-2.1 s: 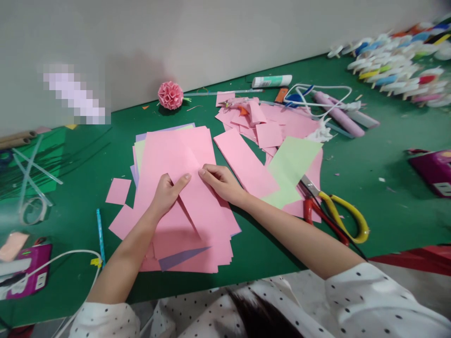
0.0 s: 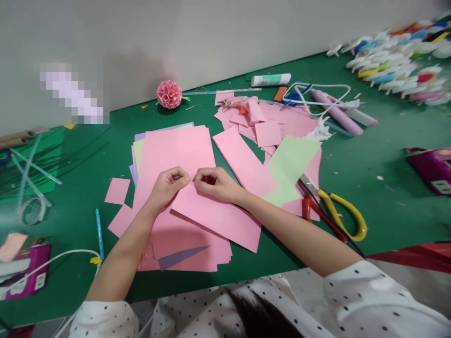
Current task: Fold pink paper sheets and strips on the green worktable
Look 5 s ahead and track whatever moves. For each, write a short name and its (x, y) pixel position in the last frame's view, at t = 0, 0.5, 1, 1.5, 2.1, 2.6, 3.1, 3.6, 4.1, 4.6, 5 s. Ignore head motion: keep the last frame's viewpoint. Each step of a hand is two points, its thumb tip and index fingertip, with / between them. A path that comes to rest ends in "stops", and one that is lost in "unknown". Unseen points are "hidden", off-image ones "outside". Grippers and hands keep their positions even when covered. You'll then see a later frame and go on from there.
creased pink paper piece: (217, 212) (200, 199) (191, 202) (185, 200) (174, 195) (176, 195) (167, 191) (170, 199) (156, 188) (157, 186) (157, 184)
left hand: (191, 179)/(185, 182) (164, 161)/(169, 172) (170, 182)/(177, 184) (165, 175)/(172, 182) (162, 168)/(165, 178) (172, 176)/(180, 179) (159, 169)/(167, 181) (178, 181)/(183, 190) (168, 178)/(182, 183) (160, 168)/(170, 182) (157, 159)/(162, 175)

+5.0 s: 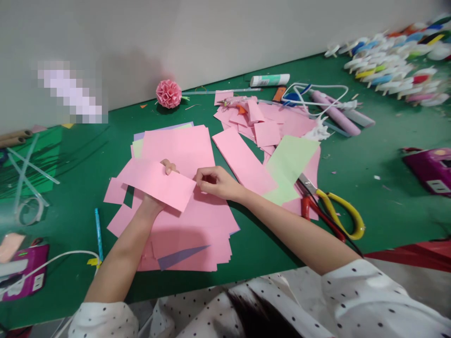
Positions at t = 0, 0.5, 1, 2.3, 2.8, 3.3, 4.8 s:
creased pink paper piece: (156, 183) (158, 171) (197, 158) (186, 182) (187, 185) (189, 195) (187, 202)
left hand: (157, 158)/(162, 174) (177, 168)/(178, 175) (181, 161)/(177, 174) (178, 161)/(165, 147) unknown
right hand: (200, 187)/(202, 190) (192, 184)/(191, 171) (200, 165)/(203, 178) (184, 190)/(209, 186) (200, 170)/(211, 139) unknown

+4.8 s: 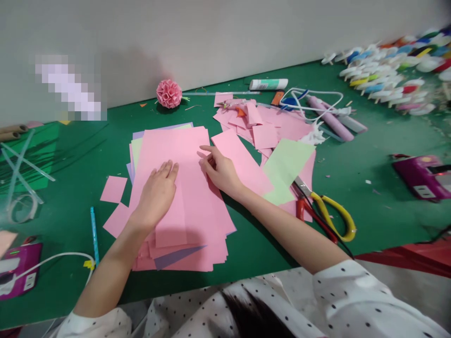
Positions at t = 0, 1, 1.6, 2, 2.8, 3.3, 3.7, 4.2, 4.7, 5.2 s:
creased pink paper piece: (185, 202) (184, 202) (185, 197) (187, 197) (187, 196) (189, 197) (189, 195) (195, 186) stops
left hand: (170, 181)/(176, 165) (175, 182)/(177, 165) (179, 176)/(178, 162) stops

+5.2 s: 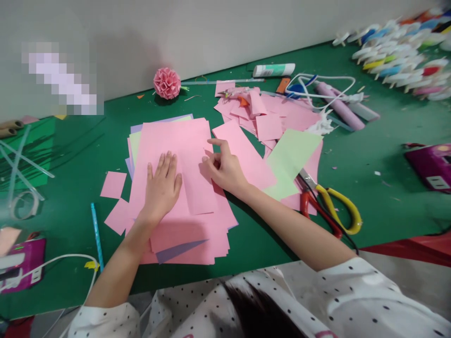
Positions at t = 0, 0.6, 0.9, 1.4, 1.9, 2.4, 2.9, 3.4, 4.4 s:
creased pink paper piece: (195, 178) (197, 175) (197, 175) (195, 175) (190, 166) (189, 167) (191, 168) (190, 167) (193, 161)
left hand: (178, 174)/(176, 156) (180, 182)/(178, 161) (180, 183)/(177, 161) (178, 181)/(176, 162) (177, 184)/(175, 167) (178, 187)/(175, 166) (178, 187)/(174, 166) (181, 193)/(174, 166) (185, 196)/(174, 166)
right hand: (205, 160)/(206, 144) (206, 161)/(202, 147) (207, 162)/(203, 146) (200, 166)/(204, 149) (202, 160)/(205, 151) (198, 170)/(200, 157) (201, 169)/(200, 159) (197, 179)/(197, 161) (205, 175)/(199, 162)

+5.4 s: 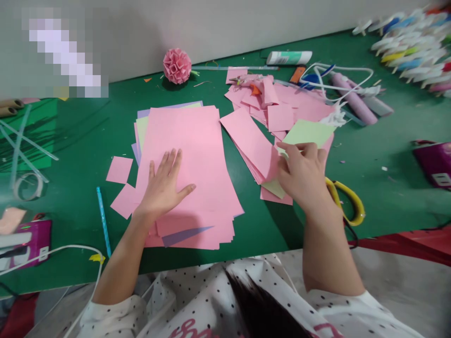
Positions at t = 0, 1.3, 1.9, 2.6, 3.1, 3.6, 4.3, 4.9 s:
left hand: (192, 184)/(181, 150) (200, 182)/(193, 151) (200, 183)/(195, 152) (194, 184)/(197, 172) stops
right hand: (278, 160)/(273, 144) (279, 156)/(280, 139) (247, 160)/(269, 134) (226, 133)/(246, 104) unknown

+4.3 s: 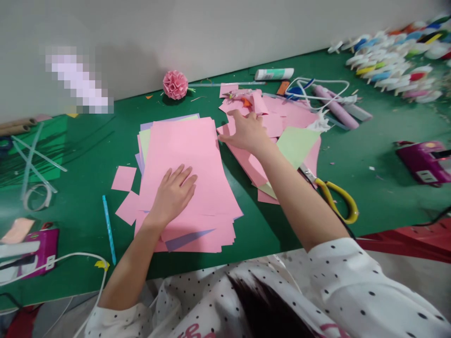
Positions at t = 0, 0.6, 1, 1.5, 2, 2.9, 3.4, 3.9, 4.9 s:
large pink paper sheet: (187, 163) (187, 163) (187, 163) (187, 163) (187, 163) (187, 163) (187, 163) (179, 167) (177, 164)
left hand: (193, 186)/(196, 178) (193, 185)/(196, 177) (195, 186)/(197, 177) (201, 191)/(199, 173) (214, 211)/(201, 169) (204, 196)/(200, 173) (194, 190)/(194, 170) (147, 159)/(135, 156) (146, 163)/(140, 156)
right hand: (217, 138)/(230, 116) (240, 166)/(257, 136) (240, 166)/(257, 138) (237, 164)/(255, 136) (202, 197)/(205, 150) (201, 193)/(203, 154) (200, 192)/(197, 163) (201, 191)/(194, 160) (202, 188)/(199, 150)

